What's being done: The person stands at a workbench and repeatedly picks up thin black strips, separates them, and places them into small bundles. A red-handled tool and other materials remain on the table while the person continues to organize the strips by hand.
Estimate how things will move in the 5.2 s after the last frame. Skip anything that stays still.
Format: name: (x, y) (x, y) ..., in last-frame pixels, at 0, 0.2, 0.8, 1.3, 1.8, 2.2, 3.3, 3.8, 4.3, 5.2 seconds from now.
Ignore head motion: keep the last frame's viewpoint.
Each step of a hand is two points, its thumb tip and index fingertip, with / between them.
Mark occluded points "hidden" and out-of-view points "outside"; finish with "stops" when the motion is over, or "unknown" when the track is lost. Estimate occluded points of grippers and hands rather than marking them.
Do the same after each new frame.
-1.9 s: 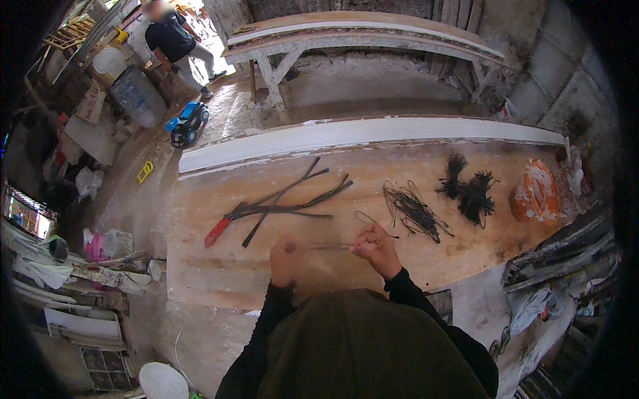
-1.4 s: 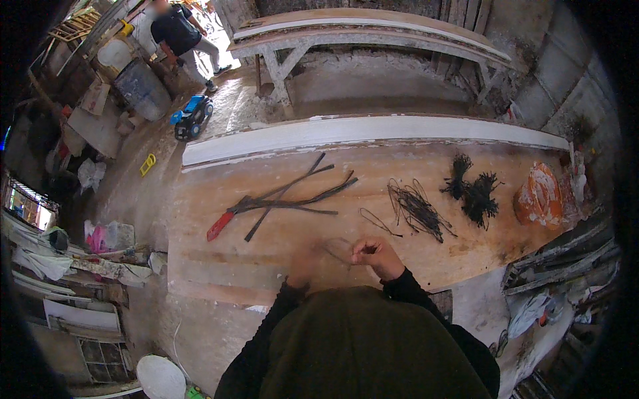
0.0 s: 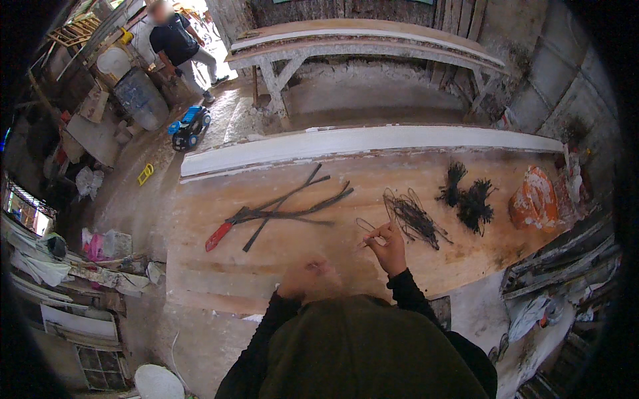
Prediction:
thin black cord loop: (357, 247) (325, 265) (368, 257) (320, 258) (347, 248) (358, 251) (357, 254) (315, 267) (327, 259) (318, 270)
left hand: (327, 269)/(325, 267) (302, 251)/(299, 249) (357, 287)/(359, 282) (300, 246)/(299, 248) (345, 266)/(344, 262) (345, 279)/(344, 279) (351, 289)/(352, 287) (291, 244)/(290, 246) (313, 250)/(312, 247) (289, 243)/(291, 243)
right hand: (369, 241)/(371, 235) (350, 282)/(344, 273) (368, 239)/(367, 233) (343, 282)/(339, 276) (357, 257)/(359, 252) (366, 238)/(371, 238) (359, 234)/(358, 229) (336, 279)/(331, 275) (346, 267)/(347, 262) (328, 275)/(334, 275)

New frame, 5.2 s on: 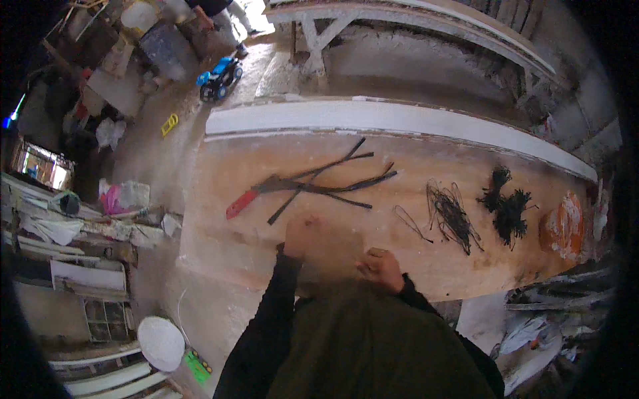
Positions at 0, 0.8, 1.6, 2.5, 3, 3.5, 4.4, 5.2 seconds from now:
thin black cord loop: (344, 254) (421, 214) (418, 209) stops
wide black plastic strip: (321, 192) (317, 193) (379, 228) (364, 251) (307, 280) (212, 311) (303, 276) (346, 241)
left hand: (319, 221)/(320, 221) (311, 199)/(313, 192) (364, 240)/(359, 238) (366, 269)/(367, 261) (316, 295)/(318, 288) (235, 308)/(237, 304) (311, 276)/(312, 268) (346, 247)/(344, 245)
right hand: (356, 265)/(362, 265) (437, 231)/(440, 222) (365, 244)/(365, 237) (370, 275)/(373, 264) (317, 299)/(323, 296) (230, 315)/(231, 308) (312, 285)/(318, 281) (357, 254)/(356, 250)

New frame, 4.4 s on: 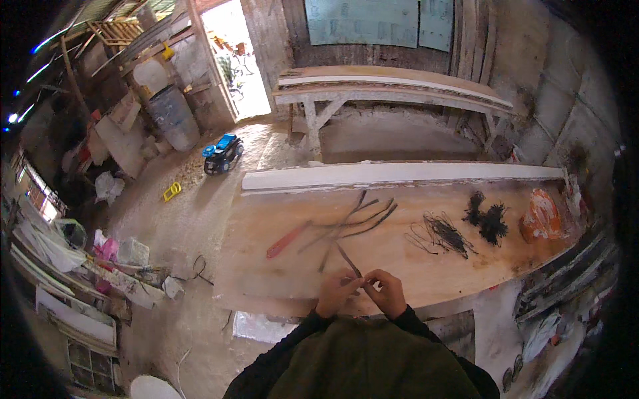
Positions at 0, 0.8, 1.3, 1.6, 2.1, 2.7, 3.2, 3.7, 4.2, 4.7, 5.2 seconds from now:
wide black plastic strip: (357, 274) (378, 251) (372, 246) (370, 250) (373, 248) (381, 247) (383, 247) (381, 246) (378, 247) (374, 242) (371, 246)
left hand: (359, 281)/(357, 278) (379, 259)/(376, 260) (379, 256)/(378, 258) (374, 260)/(371, 260) (377, 262)/(372, 255) (381, 266)/(378, 254) (379, 266)/(377, 254) (376, 260)/(372, 246) (383, 257)/(380, 247) (373, 249)/(374, 247) (379, 256)/(376, 251)
right hand: (363, 284)/(367, 281) (389, 259)/(387, 258) (383, 256)/(382, 258) (383, 258)/(382, 257) (384, 265)/(381, 260) (386, 271)/(379, 259) (384, 269)/(383, 263) (387, 262)/(389, 257) (389, 255)/(387, 248) stops

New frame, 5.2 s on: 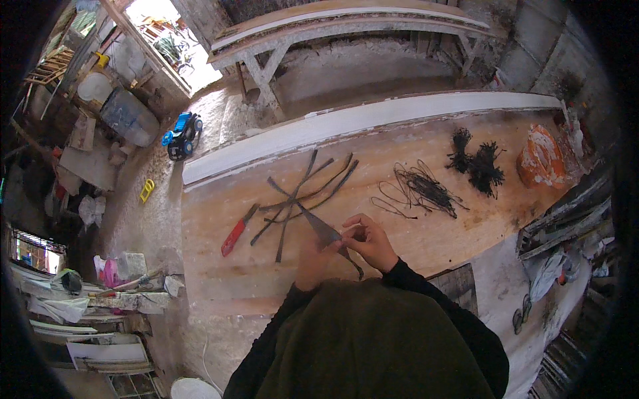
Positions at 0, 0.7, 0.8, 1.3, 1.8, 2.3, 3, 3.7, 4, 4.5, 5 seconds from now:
wide black plastic strip: (323, 229) (319, 233) (322, 233) (325, 223) (329, 231) (327, 225) (328, 226) (338, 231) (337, 228) (259, 257) (227, 257)
thin black strip: hidden hidden hidden hidden hidden hidden hidden hidden hidden (362, 228) (362, 207)
left hand: (336, 241)/(332, 233) (336, 245)/(332, 236) (342, 251)/(337, 239) (335, 242)/(336, 235) (329, 240)/(330, 237) (331, 245)/(328, 243) (338, 248)/(335, 242) (345, 253)/(346, 246) (342, 251)/(343, 242) (221, 257)/(230, 245) (220, 255)/(219, 250)
right hand: (343, 241)/(347, 227) (344, 247)/(349, 227) (347, 245)/(351, 226) (346, 238)/(351, 223) (347, 240)/(352, 228) (346, 241)/(346, 233) (346, 246)/(344, 246) (354, 252)/(357, 252) (348, 250)/(352, 245) (366, 231)/(371, 227) (369, 215)/(371, 207)

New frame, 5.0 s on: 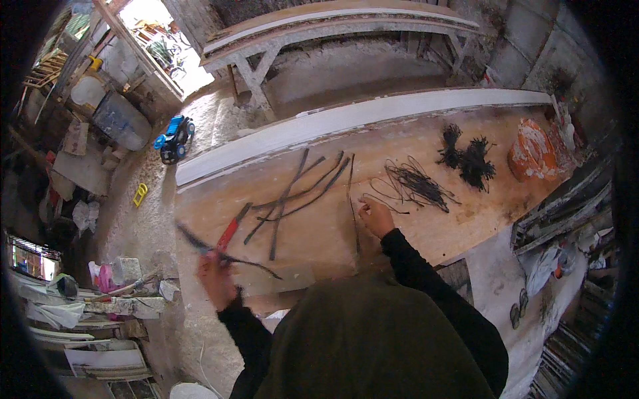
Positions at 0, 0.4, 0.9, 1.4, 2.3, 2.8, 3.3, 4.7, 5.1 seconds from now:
wide black plastic strip: (220, 256) (319, 223) (325, 226) (274, 253) (321, 227) (323, 231) (294, 254) (333, 251) (370, 233)
thin black strip: hidden hidden hidden (337, 236) (353, 208) stops
thin black strip: hidden hidden hidden hidden hidden hidden (337, 235) (342, 204) (342, 204)
left hand: (213, 255)/(212, 250) (321, 239)/(322, 236) (327, 247)/(328, 242) (263, 261)/(271, 245) (317, 244)/(317, 242) (321, 248)/(322, 248) (302, 256)/(305, 251) (307, 264)/(304, 258) (312, 260)/(314, 256)
right hand: (360, 211)/(362, 203) (331, 242)/(328, 238) (334, 245)/(337, 242) (342, 235)/(347, 230) (328, 245)/(329, 246) (330, 250)/(333, 247) (342, 236)/(346, 232) (381, 232)/(384, 244) (437, 210)/(427, 211)

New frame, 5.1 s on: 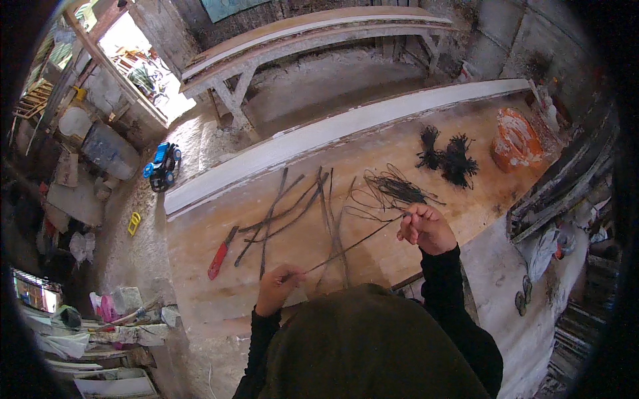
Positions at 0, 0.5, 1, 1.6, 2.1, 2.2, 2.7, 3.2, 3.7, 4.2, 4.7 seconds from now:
wide black plastic strip: (351, 246) (354, 233) (320, 232) (326, 263) (311, 291) (301, 297) (308, 335) (353, 286) (317, 264) (311, 262) (319, 264)
left hand: (299, 276)/(301, 273) (313, 259)/(313, 258) (327, 261)/(331, 256) (334, 288)/(338, 295) (322, 318)/(327, 318) (315, 322)/(320, 321) (305, 325)/(305, 321) (340, 297)/(336, 293) (317, 281)/(320, 280) (313, 280)/(305, 275) (318, 282)/(306, 270)
right hand: (415, 216)/(405, 219) (362, 231)/(358, 227) (333, 258)/(332, 254) (348, 301)/(349, 293) (336, 336)/(332, 334) (331, 339)/(327, 335) (319, 321)/(309, 320) (349, 289)/(343, 288) (332, 284)/(326, 284) (321, 275)/(320, 272) (325, 276)/(324, 275)

